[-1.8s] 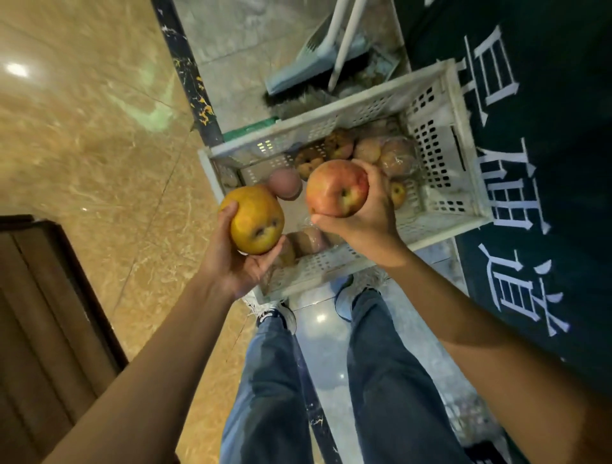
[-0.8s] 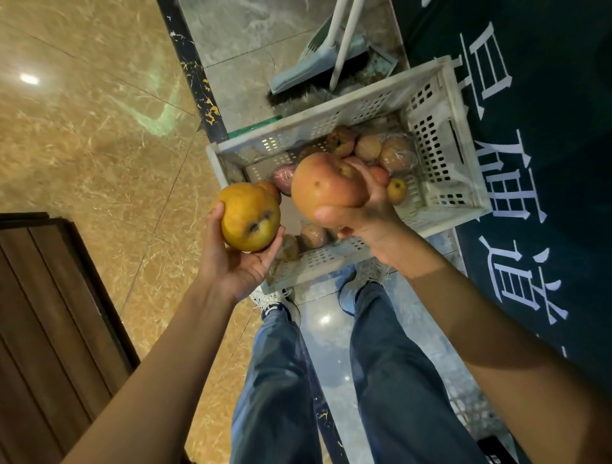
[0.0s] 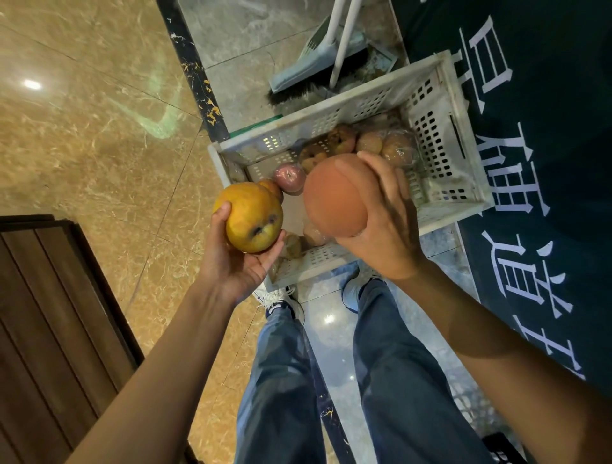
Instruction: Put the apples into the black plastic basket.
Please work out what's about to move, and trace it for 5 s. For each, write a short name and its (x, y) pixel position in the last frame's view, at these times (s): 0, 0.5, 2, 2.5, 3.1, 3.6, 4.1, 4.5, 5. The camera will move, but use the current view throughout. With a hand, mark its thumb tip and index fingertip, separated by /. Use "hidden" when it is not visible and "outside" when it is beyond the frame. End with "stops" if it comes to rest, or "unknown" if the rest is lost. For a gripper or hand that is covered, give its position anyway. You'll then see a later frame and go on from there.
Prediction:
yellow apple with dark spots: (250, 217) (240, 221) hidden outside outside outside outside outside outside
red apple: (339, 196) (327, 204) outside outside outside outside outside outside outside
left hand: (239, 199)/(270, 218) (226, 204)/(260, 220) unknown
right hand: (324, 216)/(345, 155) (308, 235)/(340, 162) outside outside outside outside outside outside outside

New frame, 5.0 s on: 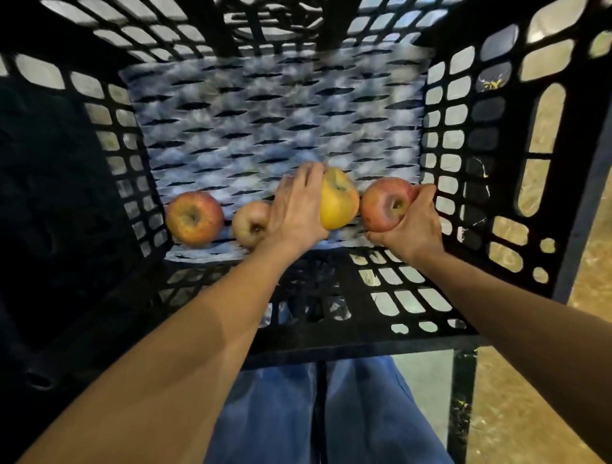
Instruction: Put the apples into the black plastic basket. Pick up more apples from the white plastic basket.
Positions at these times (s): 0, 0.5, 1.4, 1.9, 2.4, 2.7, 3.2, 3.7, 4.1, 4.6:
yellow apple with dark spots: (335, 198) (335, 210) (330, 222) (330, 222) hidden hidden hidden hidden hidden hidden
red apple: (389, 205) (385, 207) (397, 222) (397, 222) (397, 222) (397, 222) hidden hidden hidden hidden
left hand: (336, 231)/(324, 168) (336, 241)/(325, 173) (288, 284)/(270, 217) unknown
right hand: (365, 235)/(407, 192) (358, 232)/(401, 182) (381, 271)/(402, 245) unknown

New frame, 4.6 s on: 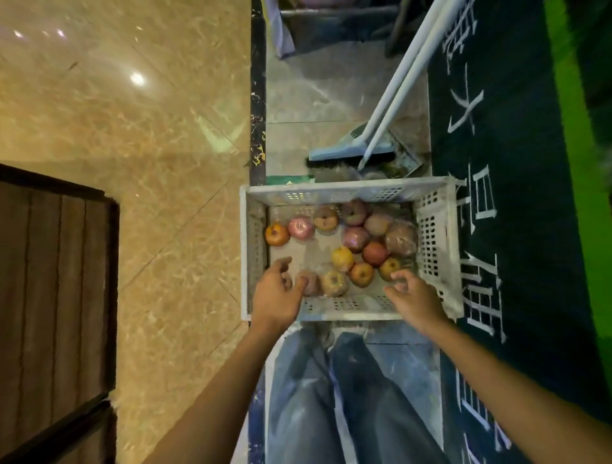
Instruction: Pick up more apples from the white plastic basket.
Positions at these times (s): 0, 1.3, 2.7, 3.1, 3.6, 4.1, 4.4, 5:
orange apple with a bruise: (276, 234) (281, 231) (277, 247) (266, 251) (267, 251) (258, 251) (249, 261) (244, 261)
plastic-wrapped pink apple: (301, 228) (297, 223) (332, 236) (335, 255) (333, 258) (333, 260) (318, 261) (304, 270)
left hand: (304, 274)/(289, 259) (287, 240)/(273, 221) (260, 233)/(277, 240) (251, 239)/(290, 252) (240, 233)/(285, 251) (236, 235)/(280, 251) (224, 240)/(270, 260) (220, 240)/(269, 262)
right hand: (382, 285)/(387, 278) (294, 236)/(300, 210) (315, 251)/(342, 222) (315, 270)/(344, 240) (310, 273)/(344, 240) (310, 273)/(345, 241) (304, 271)/(328, 243) (319, 264)/(291, 263)

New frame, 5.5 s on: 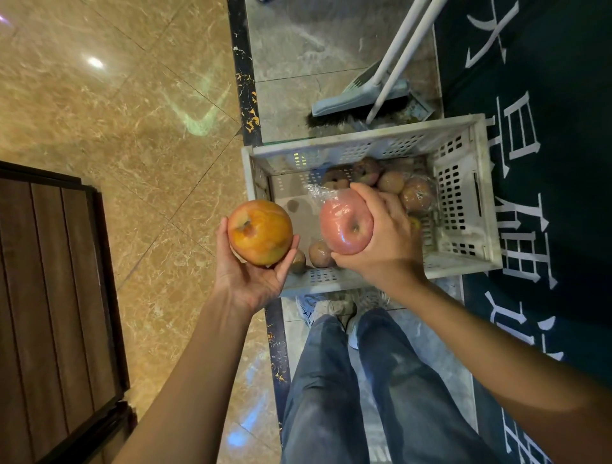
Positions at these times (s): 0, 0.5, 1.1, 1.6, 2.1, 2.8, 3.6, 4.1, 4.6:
orange apple with a bruise: (260, 232) (261, 234) (229, 231) (230, 249) (236, 250) (235, 232) (203, 216) (212, 219) (200, 243)
plastic-wrapped pink apple: (346, 222) (345, 218) (307, 213) (287, 224) (281, 227) stops
yellow-orange blemished apple: (335, 181) (335, 181) (335, 181) (335, 181) (335, 181) (331, 181) (298, 191) (300, 186) (282, 219)
left hand: (229, 208)/(285, 229) (232, 212)/(286, 229) (204, 216)/(243, 227) (212, 238)/(241, 245) (218, 243)/(246, 247) (220, 226)/(245, 229) (173, 206)/(224, 210) (173, 204)/(240, 214) (157, 226)/(230, 233)
right hand: (330, 254)/(352, 181) (335, 244)/(353, 182) (304, 235)/(320, 193) (288, 240)/(294, 209) (277, 242)/(286, 212) (324, 195)/(333, 171) (280, 188)/(306, 181) (305, 143)/(289, 171) (264, 253)/(269, 185)

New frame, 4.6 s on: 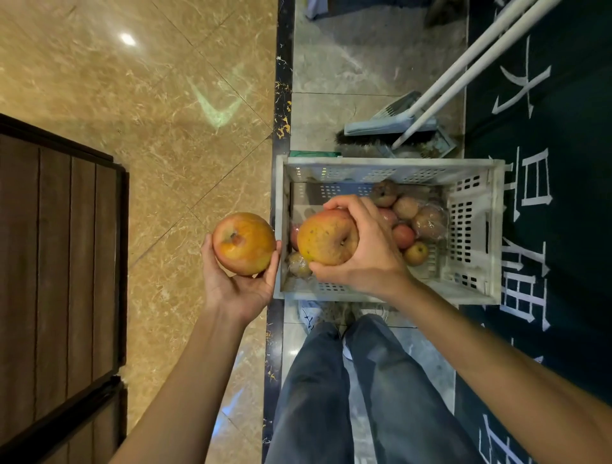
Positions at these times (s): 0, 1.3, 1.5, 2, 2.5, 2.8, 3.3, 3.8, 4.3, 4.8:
orange apple with a bruise: (244, 244) (221, 281) (233, 277) (241, 315) (411, 363) (540, 343) outside outside outside outside
yellow-orange blemished apple: (328, 237) (325, 272) (333, 269) (367, 270) (611, 375) outside outside outside outside outside
left hand: (212, 224)/(269, 238) (188, 265)/(247, 273) (200, 262)/(258, 271) (200, 289)/(265, 302) (394, 301)/(426, 360) outside/(507, 334) outside outside outside outside
right hand: (310, 265)/(322, 206) (313, 306)/(327, 240) (315, 302)/(332, 235) (346, 308)/(383, 236) outside outside outside outside outside outside

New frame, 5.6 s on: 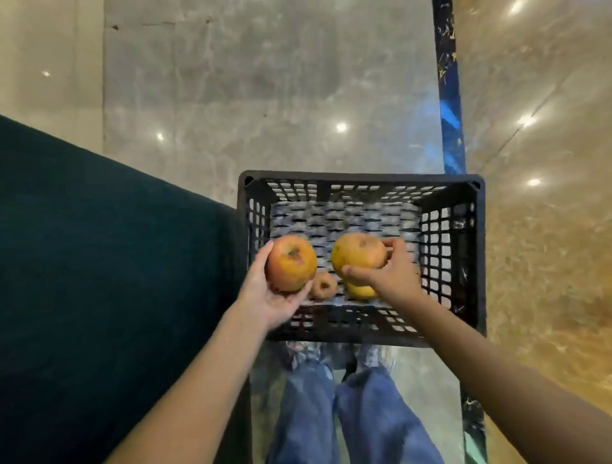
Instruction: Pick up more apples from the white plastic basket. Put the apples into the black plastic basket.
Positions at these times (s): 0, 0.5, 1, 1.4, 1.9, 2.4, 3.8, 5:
orange apple with a bruise: (291, 263) (300, 240) (290, 245) (294, 245) (290, 247) (303, 247) hidden hidden
yellow-orange blemished apple: (359, 256) (327, 247) (326, 253) (319, 255) (321, 256) (338, 256) hidden hidden
left hand: (275, 240)/(293, 264) (299, 225)/(300, 236) (303, 240)/(280, 228) (302, 234)/(285, 234) (292, 241)/(274, 245) (323, 289)/(308, 285) unknown
right hand: (341, 270)/(374, 244) (320, 264)/(334, 230) (320, 267)/(331, 238) (312, 268)/(327, 239) (316, 269)/(331, 237) (381, 294)/(393, 279) unknown

